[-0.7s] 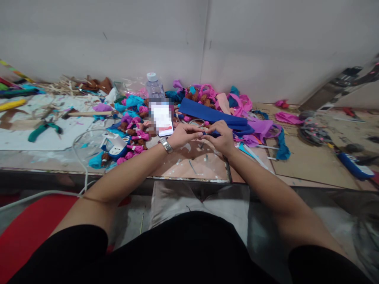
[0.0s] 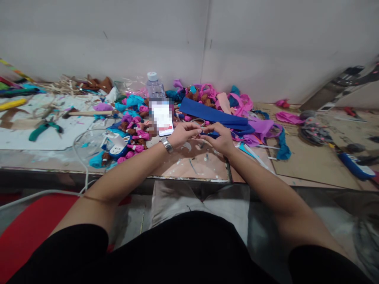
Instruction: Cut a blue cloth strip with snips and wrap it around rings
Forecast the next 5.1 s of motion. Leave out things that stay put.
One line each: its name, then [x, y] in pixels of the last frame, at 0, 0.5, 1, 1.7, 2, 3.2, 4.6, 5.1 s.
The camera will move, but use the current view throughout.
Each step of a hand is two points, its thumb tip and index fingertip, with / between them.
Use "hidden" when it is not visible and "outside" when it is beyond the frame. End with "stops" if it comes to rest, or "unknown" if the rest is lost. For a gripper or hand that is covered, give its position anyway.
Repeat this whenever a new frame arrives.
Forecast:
left hand: [203, 131]/[201, 132] [205, 134]/[203, 133] [204, 132]/[203, 136] [203, 129]/[203, 133] [203, 132]/[205, 132] [202, 132]/[204, 127] [203, 132]/[206, 129] [203, 135]/[208, 129]

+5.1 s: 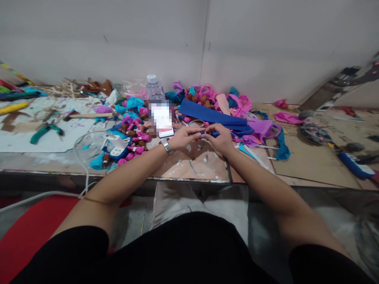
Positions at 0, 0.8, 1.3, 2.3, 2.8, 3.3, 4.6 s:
left hand: [203, 136]/[207, 130] [204, 135]/[203, 136] [202, 131]/[202, 132] [203, 132]/[204, 130] [202, 132]/[207, 130] [202, 131]/[206, 128] [202, 132]/[200, 141]
right hand: [201, 135]/[206, 133] [201, 136]/[203, 134] [203, 133]/[204, 134] [202, 133]/[204, 131] [202, 134]/[204, 134] [202, 134]/[202, 132] [204, 135]/[199, 130]

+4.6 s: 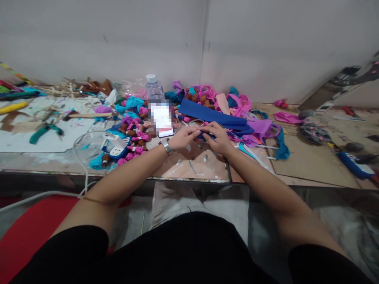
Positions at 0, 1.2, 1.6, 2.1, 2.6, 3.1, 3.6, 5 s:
left hand: [202, 132]/[199, 140] [203, 133]/[202, 128] [203, 135]/[203, 126] [203, 132]/[203, 126] [204, 136]/[203, 130] [204, 136]/[203, 131] [201, 133]/[202, 127] [201, 133]/[200, 126]
right hand: [203, 134]/[198, 129] [204, 133]/[203, 129] [202, 134]/[200, 130] [202, 134]/[203, 132] [204, 134]/[204, 135] [203, 134]/[204, 135] [203, 133]/[203, 132] [204, 132]/[203, 132]

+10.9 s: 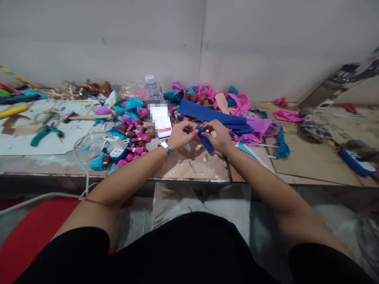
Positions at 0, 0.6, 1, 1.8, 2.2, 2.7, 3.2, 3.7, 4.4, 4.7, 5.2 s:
left hand: [199, 130]/[194, 132] [197, 132]/[192, 132] [198, 126]/[194, 128] [196, 125]/[195, 128] [202, 137]/[203, 131] [202, 134]/[201, 127] [201, 132]/[200, 128] [202, 134]/[199, 128] [202, 133]/[200, 128] [202, 133]/[201, 128] [202, 134]/[197, 128]

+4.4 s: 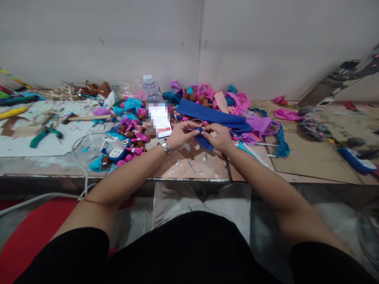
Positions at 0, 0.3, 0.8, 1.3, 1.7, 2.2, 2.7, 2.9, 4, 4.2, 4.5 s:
small blue cloth strip wound on a ring: [204, 140] [203, 140] [203, 139] [201, 136] [201, 135] [201, 135] [202, 132] [202, 132] [200, 138] stops
left hand: [201, 132]/[200, 128] [201, 132]/[200, 127] [201, 134]/[196, 127] [198, 126]/[191, 127] [199, 127]/[194, 129] [196, 127]/[192, 129] [197, 128]/[192, 130] [196, 127]/[192, 130] [202, 132]/[202, 126] stops
right hand: [201, 133]/[202, 132] [200, 133]/[201, 132] [200, 134]/[197, 126] [203, 132]/[201, 126] [202, 132]/[201, 127] [203, 131]/[202, 126] [205, 127]/[205, 123] [206, 127]/[205, 123] [198, 136]/[199, 129] [200, 134]/[202, 130] [201, 133]/[202, 133]

